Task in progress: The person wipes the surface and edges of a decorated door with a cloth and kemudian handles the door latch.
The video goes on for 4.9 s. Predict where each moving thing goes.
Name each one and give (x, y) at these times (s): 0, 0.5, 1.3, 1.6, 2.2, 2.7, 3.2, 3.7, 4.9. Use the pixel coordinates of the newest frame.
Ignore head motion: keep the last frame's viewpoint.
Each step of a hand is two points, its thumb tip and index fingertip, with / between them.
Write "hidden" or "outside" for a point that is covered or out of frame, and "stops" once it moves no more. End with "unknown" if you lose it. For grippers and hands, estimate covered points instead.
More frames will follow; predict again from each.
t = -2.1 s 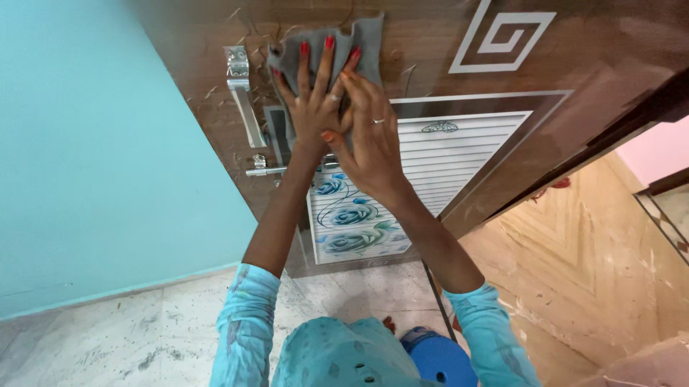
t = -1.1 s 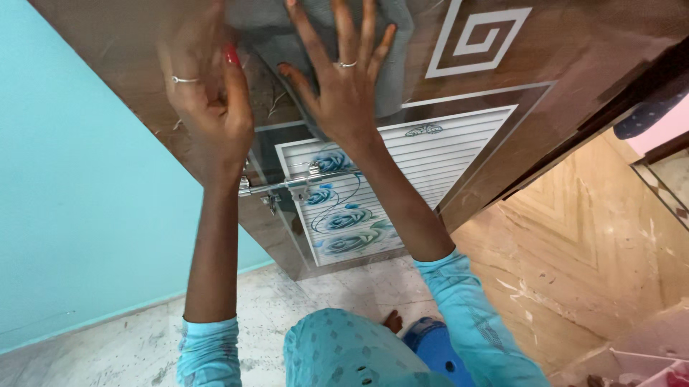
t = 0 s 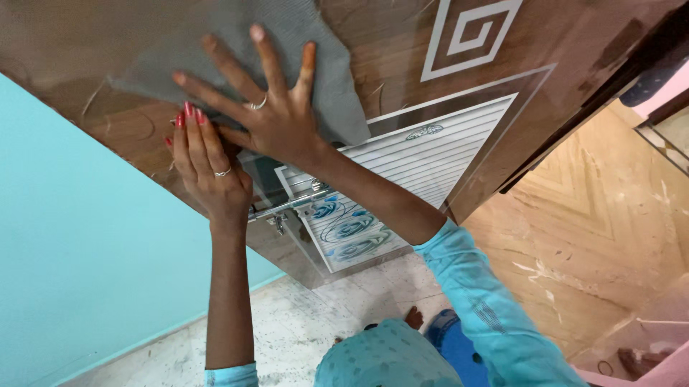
grey cleaning cloth: (264, 67) (501, 32) (611, 44) (492, 42) (298, 76) (569, 4) (660, 19) (517, 77) (563, 22)
left hand: (218, 148)/(203, 117) (223, 150)/(218, 123) (229, 161)/(225, 125) (229, 152)/(209, 129) (221, 161)/(196, 136) (233, 165)/(198, 139) (228, 159)/(200, 138) (233, 157)/(208, 134) (220, 174)/(203, 146)
right hand: (189, 111)/(165, 54) (439, 48)/outside (610, 30)/(643, 31) (457, 34)/(509, 1) (250, 132)/(233, 99) (507, 44)/outside outside (503, 65)/(546, 51) (496, 52)/(523, 6)

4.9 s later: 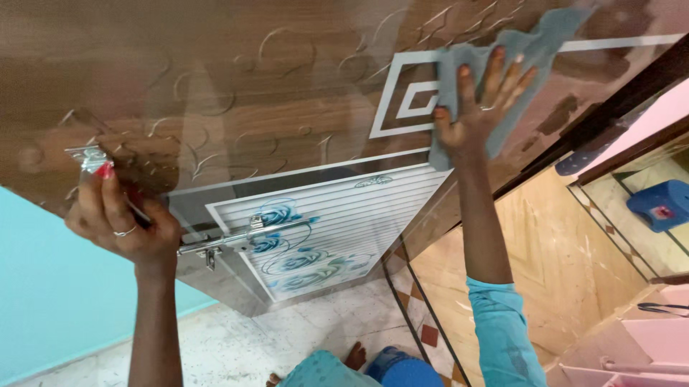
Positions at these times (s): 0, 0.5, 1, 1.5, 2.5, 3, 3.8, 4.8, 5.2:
grey cleaning cloth: (497, 86) (584, 97) (470, 75) (215, 73) (583, 69) (522, 123) (190, 95) (182, 156) (187, 116)
left hand: (135, 200)/(108, 172) (134, 214)/(110, 173) (152, 198)/(130, 169) (145, 196)/(132, 172) (142, 206)/(123, 179) (144, 203)/(123, 173) (150, 192)/(124, 167) (235, 177)/(199, 124) (230, 87)/(159, 51)
right hand: (438, 104)/(462, 66) (588, 84)/(616, 84) (434, 78)/(481, 47) (134, 91)/(124, 20) (566, 71)/(606, 55) (537, 101)/(562, 106) (115, 119)/(116, 64) (227, 176)/(201, 148) (538, 76)/(558, 47)

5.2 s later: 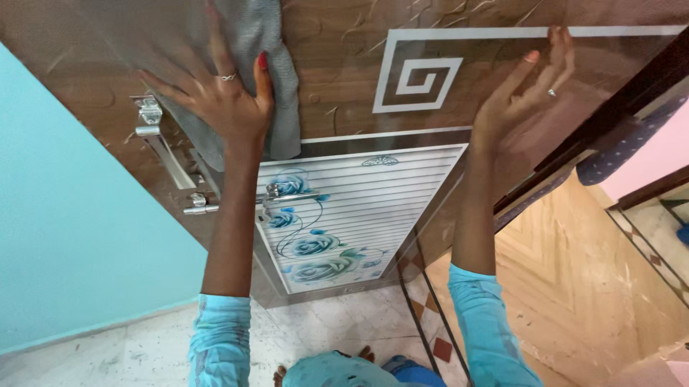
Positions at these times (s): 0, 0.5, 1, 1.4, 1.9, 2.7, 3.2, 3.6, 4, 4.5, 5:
grey cleaning cloth: (226, 75) (381, 62) (403, 113) (220, 78) (328, 87) (325, 70) (162, 73) (269, 158) (275, 176) (246, 183) (193, 191)
left hand: (261, 56)/(210, 18) (421, 72)/(415, 35) (432, 130)/(443, 101) (246, 48)/(192, 14) (366, 85)/(333, 53) (353, 72)/(344, 38) (159, 33)/(108, 10) (303, 160)/(295, 135) (305, 182)/(310, 162) (239, 196)/(237, 176) (179, 218)/(176, 207)
right hand: (535, 55)/(553, 29) (531, 62)/(567, 33) (530, 58)/(566, 28) (530, 62)/(563, 40) (535, 65)/(571, 43) (536, 62)/(569, 38) (537, 65)/(568, 45) (542, 69)/(569, 52) (461, 109)/(505, 97) (255, 196)/(252, 172) (218, 192)/(207, 175)

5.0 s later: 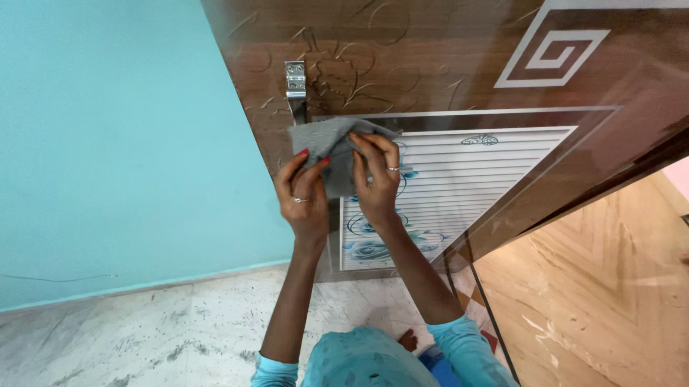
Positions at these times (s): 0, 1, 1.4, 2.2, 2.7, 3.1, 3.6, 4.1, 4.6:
grey cleaning cloth: (336, 148) (296, 128) (309, 180) (291, 125) (302, 162) (304, 155) (304, 140) (305, 143) (313, 176)
left hand: (317, 174)/(322, 162) (288, 98)/(290, 99) (298, 159)/(296, 157) (282, 101)/(279, 104) (294, 157)/(287, 151) (295, 126)/(279, 116) (283, 104)/(283, 109) (284, 105)/(285, 112) (296, 148)/(294, 146)
right hand: (355, 153)/(354, 134) (304, 107)/(303, 99) (313, 163)/(314, 156) (300, 117)/(310, 105) (304, 157)/(308, 130) (300, 124)/(304, 120) (300, 105)/(302, 101) (305, 113)/(306, 106) (311, 147)/(315, 145)

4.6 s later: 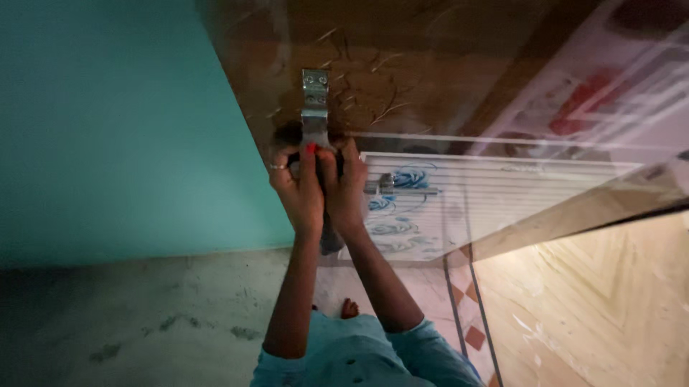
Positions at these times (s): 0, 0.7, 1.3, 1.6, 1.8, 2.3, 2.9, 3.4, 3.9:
grey cleaning cloth: (323, 183) (327, 169) (329, 183) (353, 190) (384, 227) (475, 326) outside outside outside
left hand: (307, 148)/(306, 146) (321, 149)/(315, 146) (325, 154)/(317, 153) (342, 189)/(316, 171) (376, 241)/(355, 210) (441, 297)/(444, 289) (555, 359)/(567, 346) outside outside
right hand: (324, 150)/(330, 147) (337, 149)/(344, 144) (342, 158)/(353, 154) (365, 190)/(375, 186) (413, 230)/(420, 218) (500, 374)/(532, 366) outside outside outside

